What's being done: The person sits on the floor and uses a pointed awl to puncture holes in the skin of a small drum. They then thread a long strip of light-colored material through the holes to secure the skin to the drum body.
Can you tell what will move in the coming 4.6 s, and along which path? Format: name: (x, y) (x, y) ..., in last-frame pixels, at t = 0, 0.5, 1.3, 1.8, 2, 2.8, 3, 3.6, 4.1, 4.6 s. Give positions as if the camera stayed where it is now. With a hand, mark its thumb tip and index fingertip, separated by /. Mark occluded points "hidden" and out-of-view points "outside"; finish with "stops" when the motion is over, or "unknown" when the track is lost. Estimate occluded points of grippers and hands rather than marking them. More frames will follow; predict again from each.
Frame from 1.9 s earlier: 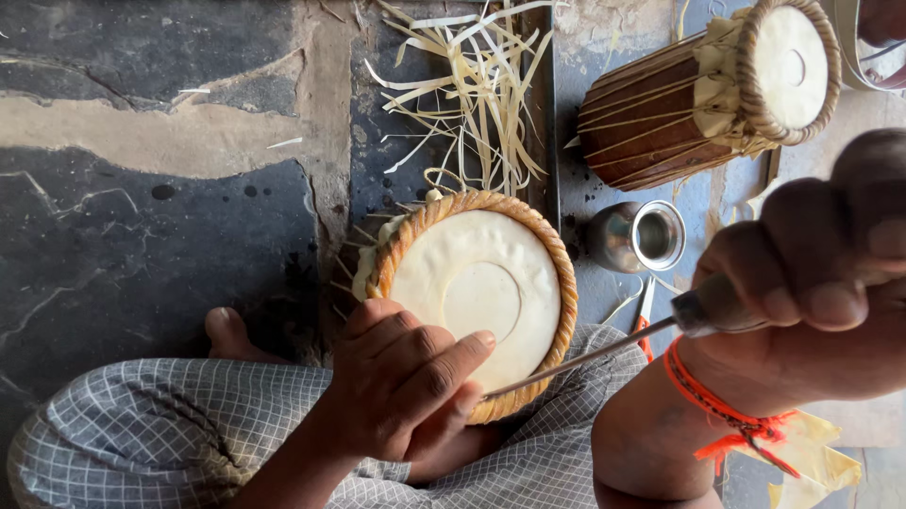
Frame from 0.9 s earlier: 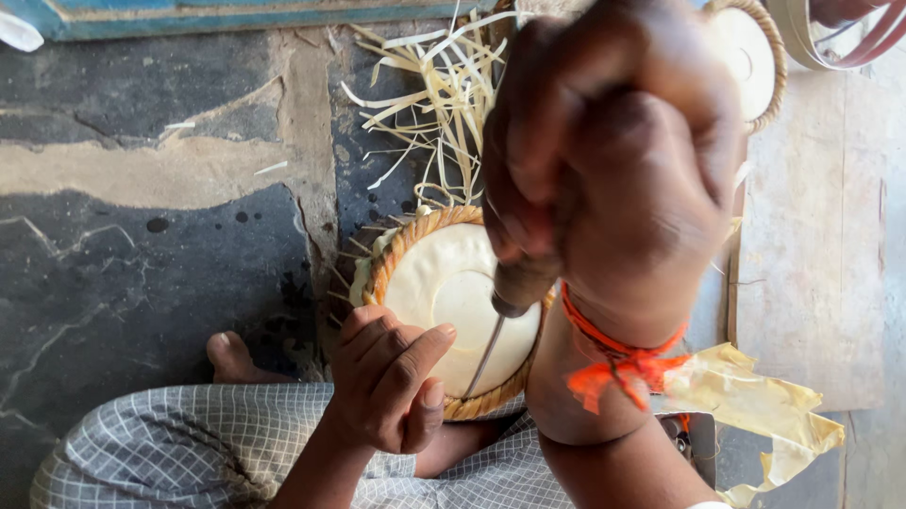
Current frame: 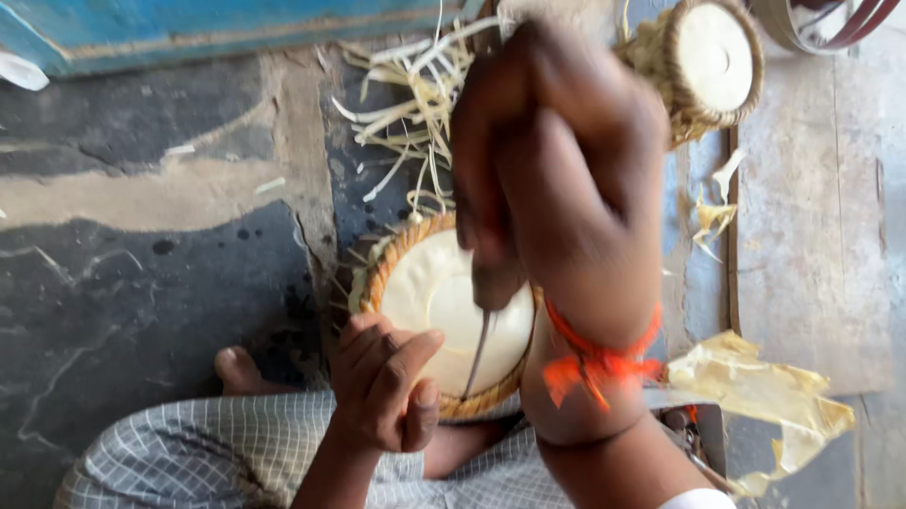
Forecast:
larger drum with golden braided rim: (439, 311) (458, 316) (470, 313) (435, 218) (437, 220) (471, 310) (485, 331) (502, 332) (449, 365) (478, 341)
wooden-handled awl: (491, 294) (558, 329) (587, 323) (554, 312) (550, 312) (543, 309) (543, 311) (545, 311) (547, 317) (552, 317)
left hand: (429, 378)/(434, 329) (430, 361)/(436, 330) (499, 398)/(504, 371) (421, 145)/(431, 99) (425, 154)/(437, 111) (469, 264)/(476, 237) (481, 288)/(497, 258) (513, 349)/(522, 324) (486, 410)/(492, 392) (459, 425)/(473, 411)
right hand: (553, 109)/(512, 157) (756, 146)/(666, 152) (637, 252)/(628, 243) (569, 250)/(564, 239) (566, 248)/(560, 238) (559, 246)/(554, 238) (558, 246)/(553, 237) (560, 248)/(555, 239) (567, 252)/(562, 242) (576, 253)/(573, 242)

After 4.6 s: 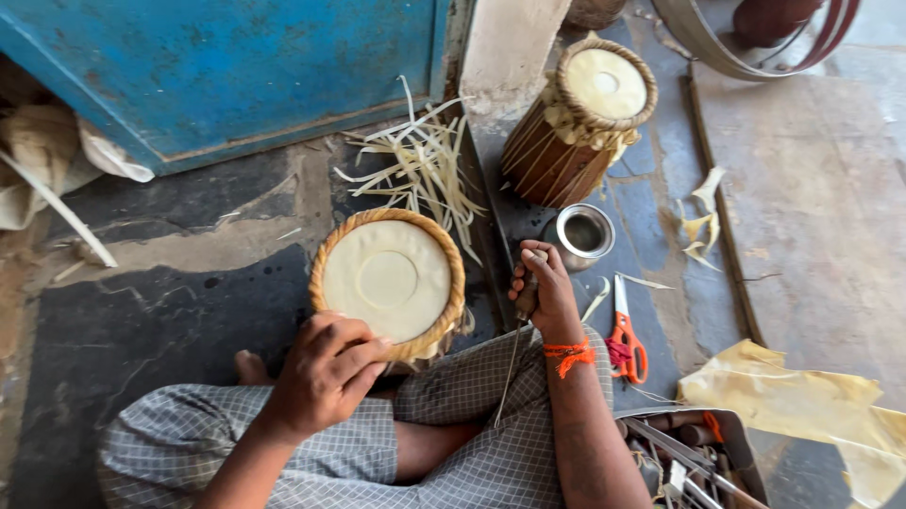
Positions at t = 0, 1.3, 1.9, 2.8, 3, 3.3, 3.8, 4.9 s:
larger drum with golden braided rim: (389, 290) (385, 274) (348, 260) (351, 263) (351, 258) (349, 259) (347, 256) (351, 264)
wooden-handled awl: (521, 317) (522, 312) (522, 218) (422, 229) (414, 226) (397, 213) (385, 216) (390, 203)
left hand: (384, 366)/(388, 346) (345, 298)/(315, 245) (358, 305)/(357, 270) (354, 315)/(360, 280) (346, 308)/(354, 273) (346, 311)/(353, 281) (341, 307)/(345, 276) (354, 310)/(356, 286)
right hand: (527, 253)/(526, 247) (544, 242)/(529, 242) (615, 126)/(564, 141) (488, 82)/(461, 113) (470, 94)/(448, 124) (450, 85)/(434, 115) (440, 91)/(430, 122) (423, 58)/(444, 108)

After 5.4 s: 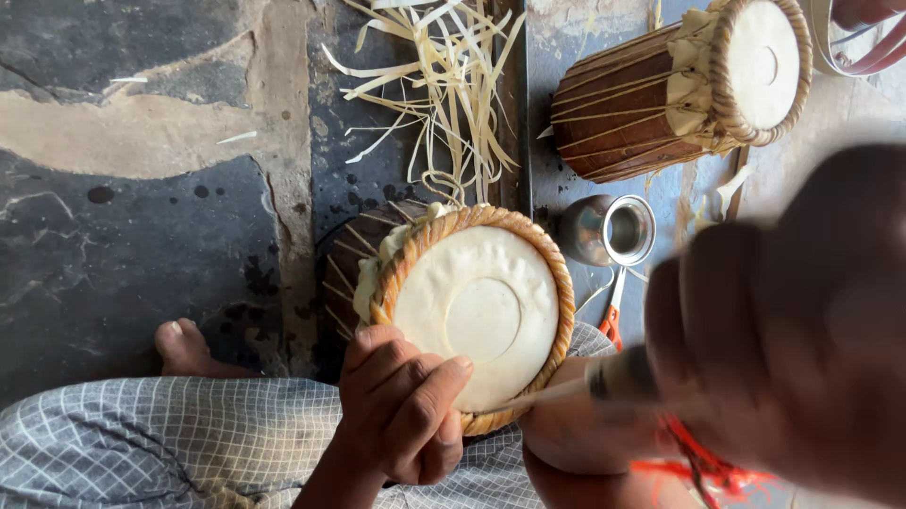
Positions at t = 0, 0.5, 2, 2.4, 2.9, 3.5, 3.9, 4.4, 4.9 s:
larger drum with golden braided rim: (456, 308) (453, 309) (464, 198) (467, 196) (465, 196) (466, 199) (462, 254) (369, 264) outside
wooden-handled awl: (616, 379) (592, 381) (534, 331) (534, 322) (528, 324) (524, 323) (520, 329) (479, 332) (213, 236)
left hand: (449, 400)/(463, 358) (447, 402)/(457, 354) (518, 173)/(534, 131) (524, 175)/(541, 132) (521, 178)/(538, 134) (513, 185)/(537, 135) (515, 269)/(509, 226) (408, 310)/(393, 284) outside
right hand: (862, 201)/(775, 258) (831, 182)/(753, 229) (553, 273)/(546, 254) (544, 270)/(538, 251) (539, 272)/(534, 252) (536, 271)/(530, 249) (530, 273)/(517, 272) (471, 253)/(451, 250) (94, 154)/(115, 138)

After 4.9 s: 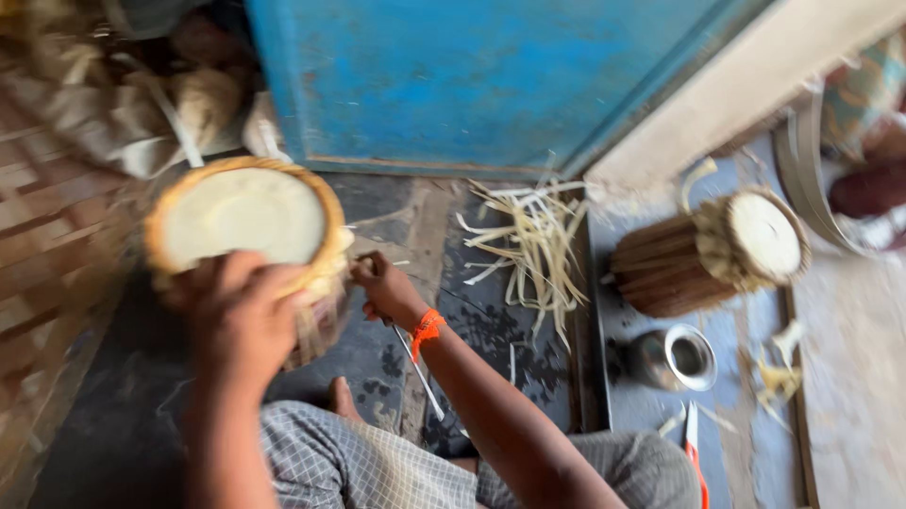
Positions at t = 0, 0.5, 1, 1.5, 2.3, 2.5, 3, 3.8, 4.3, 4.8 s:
larger drum with golden braided rim: (262, 254) (302, 282) (301, 288) stops
smaller drum with tan braided rim: (711, 252) (711, 252) (700, 264) (658, 283) (512, 354) (503, 360) (540, 378) (540, 387) stops
wooden-handled awl: (394, 325) (679, 358) (678, 353) (724, 348) (619, 455) (607, 456) (781, 416) (664, 331) (636, 335) (749, 382)
left hand: (304, 290)/(304, 271) (347, 257)/(334, 252) (741, 207)/(717, 190) (669, 243)/(664, 229) (498, 311)/(491, 294) (490, 322)/(484, 307) (557, 397)/(564, 377) (557, 403)/(562, 372) (561, 410)/(564, 378) (555, 402)/(561, 377)
right hand: (356, 272)/(360, 268) (721, 312)/(711, 302) (724, 316)/(725, 310) (712, 325)/(740, 306) (616, 403)/(606, 348) (596, 420)/(594, 370) outside (798, 251)/(768, 267) (685, 234)/(664, 244) outside/(904, 323)

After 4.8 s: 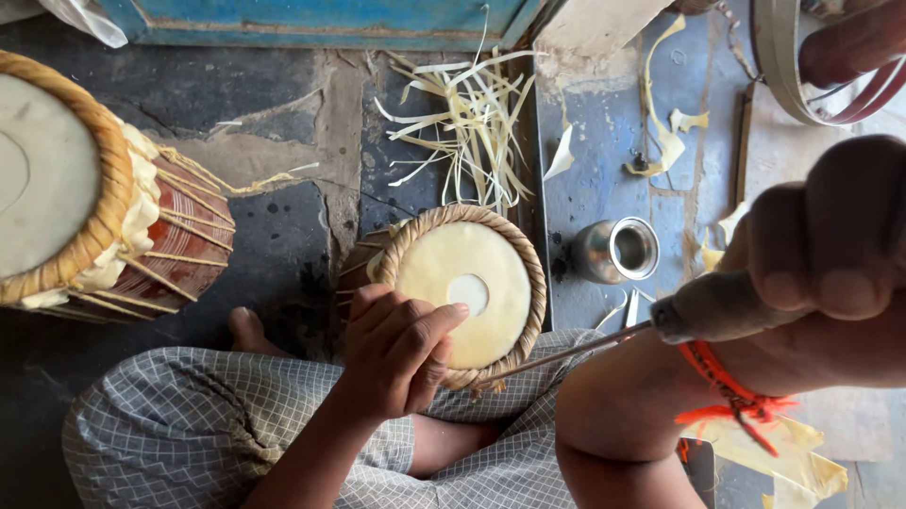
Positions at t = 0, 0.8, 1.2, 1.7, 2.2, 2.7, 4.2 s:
wooden-handled awl: (677, 317) (654, 310) (633, 314) (565, 275) (513, 223) (550, 315) (527, 294)
left hand: (448, 335)/(458, 304) (446, 346)/(455, 302) (455, 389)/(468, 334) (467, 376)/(471, 318) (465, 380)/(464, 316) (463, 355)/(460, 317) (457, 226)/(449, 201)
right hand: outside/(899, 259) (828, 283)/(793, 279) (799, 292)/(762, 296) (727, 207)/(693, 223) (604, 160)/(580, 190) (666, 197)/(618, 253) (549, 184)/(547, 179)

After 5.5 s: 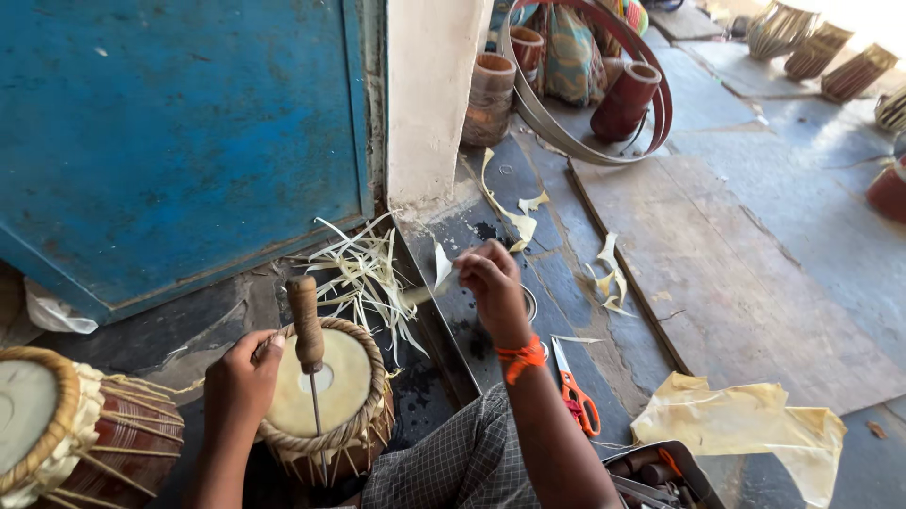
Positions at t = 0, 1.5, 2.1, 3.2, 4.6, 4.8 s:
smaller drum with tan braided rim: (326, 396) (299, 405) (299, 405) (299, 405) (292, 402) (280, 395)
wooden-handled awl: (309, 346) (309, 346) (309, 346) (309, 346) (300, 353) (282, 331)
thin pale hide strip: (422, 293) (490, 318) outside (309, 494) hidden hidden
left hand: (278, 339)/(271, 332) (271, 411)/(254, 388) outside (318, 478)/(317, 477) (324, 485)/(313, 449) (328, 474)/(328, 432)
right hand: (474, 255)/(472, 260) (505, 331)/(515, 324) outside (410, 439)/(413, 452) (289, 292)/(277, 278) (265, 338)/(282, 294)

